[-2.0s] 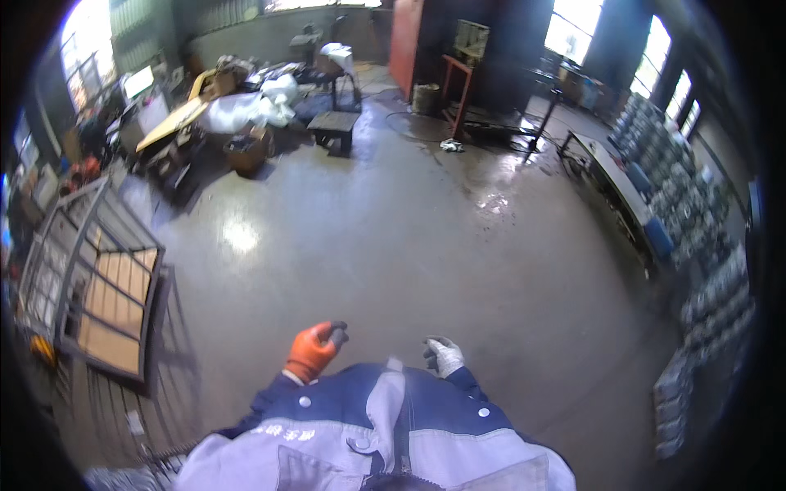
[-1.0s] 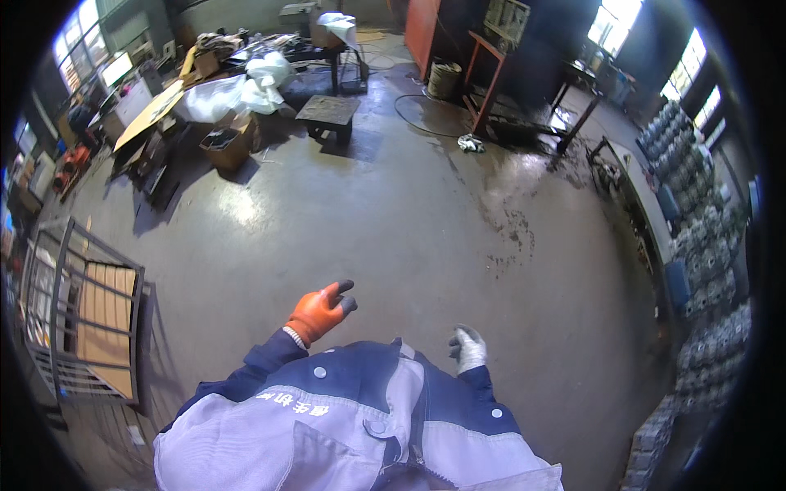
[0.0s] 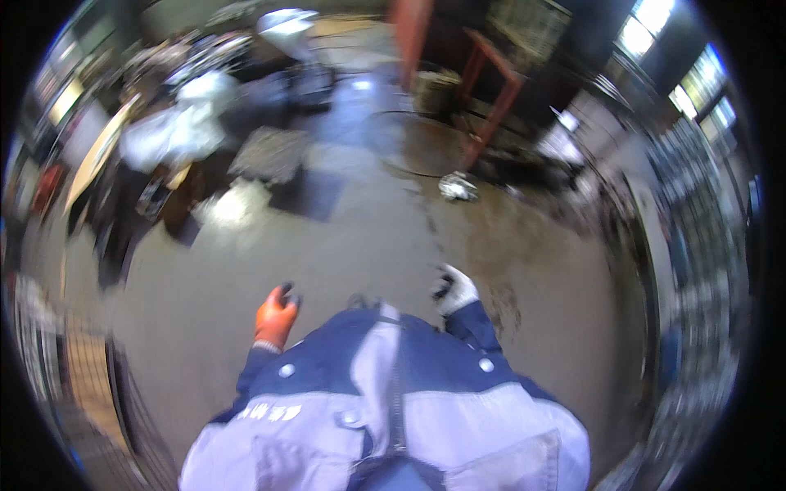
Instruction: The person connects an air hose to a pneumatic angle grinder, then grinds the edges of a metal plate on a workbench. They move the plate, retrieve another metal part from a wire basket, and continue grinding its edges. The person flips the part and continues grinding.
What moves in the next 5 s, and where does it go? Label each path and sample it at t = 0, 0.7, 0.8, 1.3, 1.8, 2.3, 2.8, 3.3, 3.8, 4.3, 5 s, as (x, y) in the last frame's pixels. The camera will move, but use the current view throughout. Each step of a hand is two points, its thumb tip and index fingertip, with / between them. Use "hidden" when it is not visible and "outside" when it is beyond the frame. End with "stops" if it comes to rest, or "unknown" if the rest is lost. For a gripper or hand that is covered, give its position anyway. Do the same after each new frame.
orange air blow gun: hidden hidden hidden hidden outside outside outside outside outside outside (514, 52)
tan air hose: hidden (443, 35) (443, 35) (443, 35) (443, 35) (423, 1) (424, 13) (430, 2) (424, 17) (391, 50) (477, 147)
left hand: (295, 299)/(287, 286) (366, 118)/(360, 116) (370, 106)/(363, 106) (367, 67)/(362, 68) (354, 44)/(348, 45) (353, 41)/(346, 42) (366, 39)/(358, 42) (369, 35)/(364, 39) (367, 10)/(359, 11) outside (473, 43)/(481, 49)
right hand: (446, 265)/(442, 266) (524, 130)/(520, 128) (512, 98)/(509, 96) (479, 11)/(474, 11) outside outside outside outside outside outside (526, 38)/(519, 26)

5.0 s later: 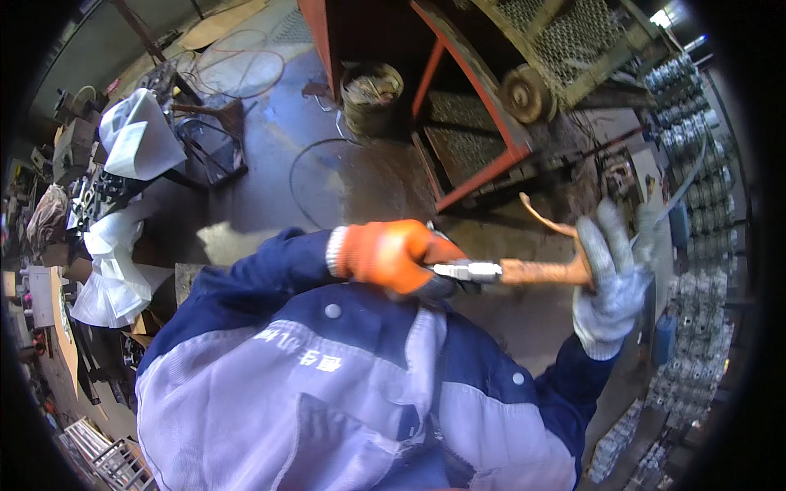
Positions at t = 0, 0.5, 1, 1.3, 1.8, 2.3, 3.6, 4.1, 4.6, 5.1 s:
orange air blow gun: (550, 271) (586, 393) (631, 358) (635, 347) (660, 339) (682, 310) (700, 260) (701, 257) (686, 247) (656, 247)
tan air hose: (452, 270) (532, 336) (579, 318) (587, 306) (629, 309) (655, 292) (680, 252) (684, 251) (683, 242) (668, 238)
left hand: (444, 289)/(464, 276) (564, 360)/(571, 358) (626, 326)/(626, 327) (631, 307)/(632, 308) (665, 320)/(663, 316) (688, 290)/(684, 290) (705, 252)/(701, 251) (705, 250)/(700, 248) (700, 243)/(696, 242) (686, 234)/(683, 235)
right hand: (596, 237)/(600, 216) (586, 406)/(614, 391) (635, 365)/(646, 360) (639, 351)/(640, 351) (662, 341)/(658, 344) (686, 307)/(684, 311) (702, 262)/(700, 263) (704, 258)/(701, 259) (693, 250)/(691, 251) (662, 251)/(661, 252)

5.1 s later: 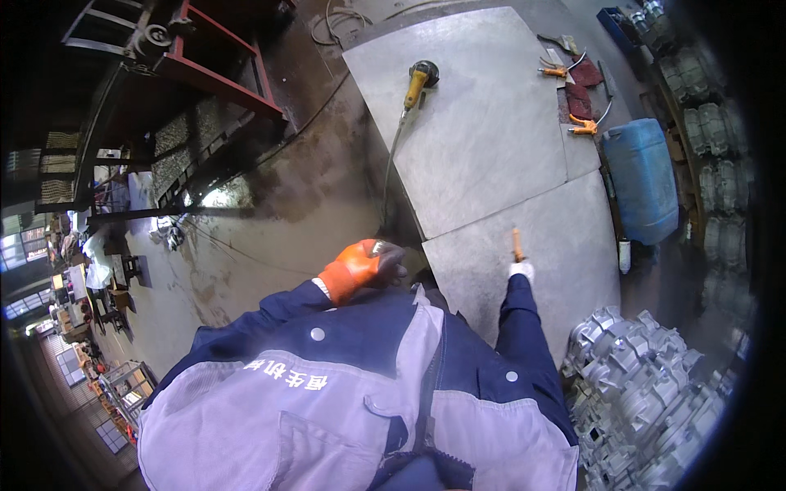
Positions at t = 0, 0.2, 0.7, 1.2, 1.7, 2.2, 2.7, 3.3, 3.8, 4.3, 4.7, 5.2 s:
orange air blow gun: (517, 245) (562, 224) (586, 199) stops
tan air hose: (381, 249) (392, 241) (377, 233) (440, 207) (476, 246) (457, 184) (444, 239) stops
yellow pneumatic angle grinder: (419, 82) (419, 82) (419, 82) (419, 82) (419, 82) (419, 82) (421, 86) (422, 86) (441, 85) (484, 123) (488, 135) (494, 142)
green air hose: (389, 166) (389, 166) (389, 166) (389, 166) (389, 166) (397, 145) (398, 165) (374, 138) (399, 148) (423, 179) (425, 191) (429, 189)
left hand: (398, 257)/(404, 254) (398, 237)/(405, 231) (370, 146)/(380, 143) (379, 244)/(379, 235) (416, 253)/(418, 247) (398, 162)/(391, 154) (371, 192)/(369, 188) (369, 146)/(356, 131) (406, 151)/(408, 135) (432, 189)/(437, 167) (437, 195)/(440, 179) (438, 194)/(443, 184)
right hand: (514, 261)/(519, 262) (531, 236)/(550, 231) (376, 217)/(374, 199) (520, 150)/(505, 153) (563, 226)/(553, 225) (518, 186)/(525, 183) (425, 94)/(438, 101) (421, 85)/(428, 93) (438, 95)/(446, 97) (473, 132)/(477, 131) (482, 139)/(479, 139) (482, 144)/(482, 143)

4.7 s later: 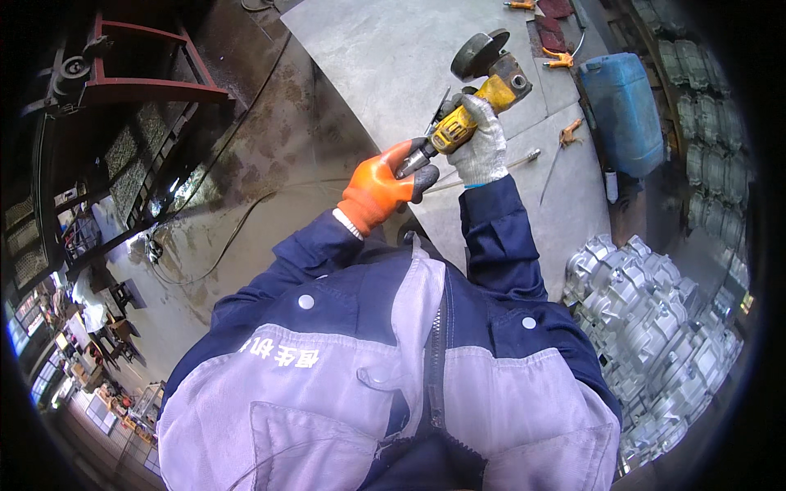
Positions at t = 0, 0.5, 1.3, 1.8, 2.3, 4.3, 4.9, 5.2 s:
yellow pneumatic angle grinder: (481, 98) (488, 105) (488, 106) (491, 115) (514, 145) (519, 222) (524, 230) (524, 230)
green air hose: (411, 163) (408, 164) (414, 167) (414, 171) (415, 174) (320, 243) (319, 251) (312, 235)
left hand: (428, 169)/(426, 146) (428, 166)/(429, 151) (446, 158)/(443, 156) (442, 168)/(441, 165) (455, 187)/(454, 186) (414, 261)/(407, 254) (422, 262)/(416, 249) (391, 252)/(388, 232)
right hand: (469, 99)/(464, 96) (471, 104)/(469, 101) (465, 99)/(468, 104) (465, 109)/(469, 114) (487, 138)/(489, 142) (501, 225)/(506, 231) (494, 170)/(499, 172) (501, 138)/(495, 135)

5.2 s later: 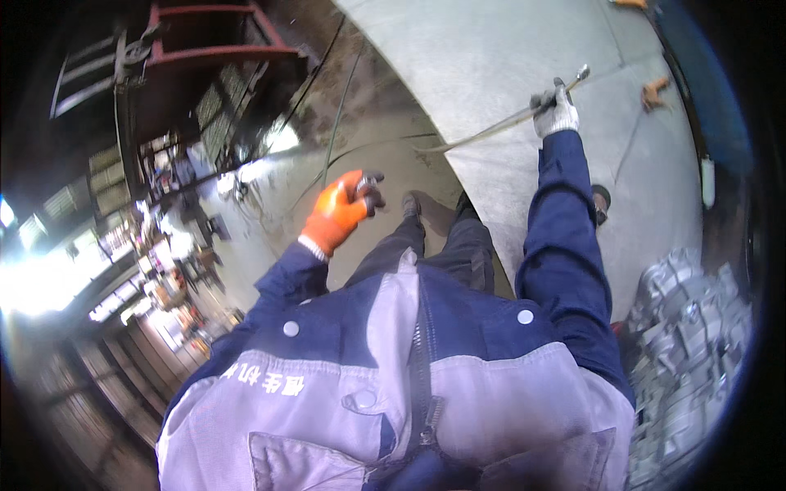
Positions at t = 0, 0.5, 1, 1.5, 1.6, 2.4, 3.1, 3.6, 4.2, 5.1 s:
tan air hose: (497, 128) (434, 217) (470, 254) (528, 190) (523, 203) (427, 197) (138, 388) (125, 392) (132, 391) (158, 401)
yellow pneumatic angle grinder: (599, 204) (599, 204) (599, 204) (599, 204) (599, 204) (580, 199) (312, 85) (86, 271) (99, 260) (114, 263)
green air hose: (365, 185) (364, 131) (300, 44) (435, 12) stops
left hand: (374, 200)/(379, 179) (328, 168)/(321, 147) (284, 74)/(278, 65) (557, 56)/(559, 32) (543, 147)/(549, 123) (465, 154)/(481, 140) (189, 250)/(251, 220) (160, 299)/(175, 278) (164, 316)/(174, 292) (162, 326)/(170, 311)
right hand: (559, 87)/(551, 83) (469, 141)/(466, 129) (500, 196)/(498, 186) (499, 191)/(495, 179) (488, 187)/(484, 175) (567, 200)/(568, 200) (234, 93)/(245, 66) (70, 327)/(61, 280) (92, 297)/(90, 265) (105, 284)/(112, 271)

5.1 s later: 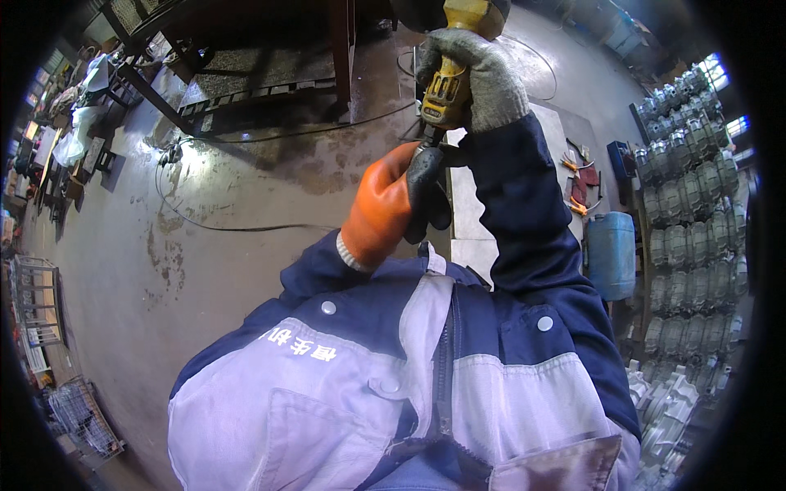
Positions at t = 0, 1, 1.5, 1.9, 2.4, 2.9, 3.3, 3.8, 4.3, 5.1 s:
tan air hose: (276, 227) (262, 233) (276, 244) (253, 303) (257, 336) (258, 318) (268, 296) (310, 246) (322, 237) (332, 241)
yellow pneumatic angle grinder: (457, 59) (439, 73) (505, 62) outside (318, 111) outside (474, 46) (462, 113) (399, 162) (386, 167)
left hand: (432, 151)/(453, 158) (422, 159)/(440, 164) (442, 163)/(444, 154) (407, 128)/(480, 194) (337, 198)/(380, 170) (411, 167)/(415, 138) (436, 177)/(434, 151) (372, 242)/(363, 229) (342, 286)/(337, 274) (351, 306)/(337, 300)
right hand: (443, 36)/(428, 43) (427, 52)/(423, 50) (489, 44)/(481, 36) outside outside (384, 4)/outside (421, 69)/(385, 42) (425, 122)/(423, 110) (381, 163)/(374, 160) (371, 180)/(363, 166)

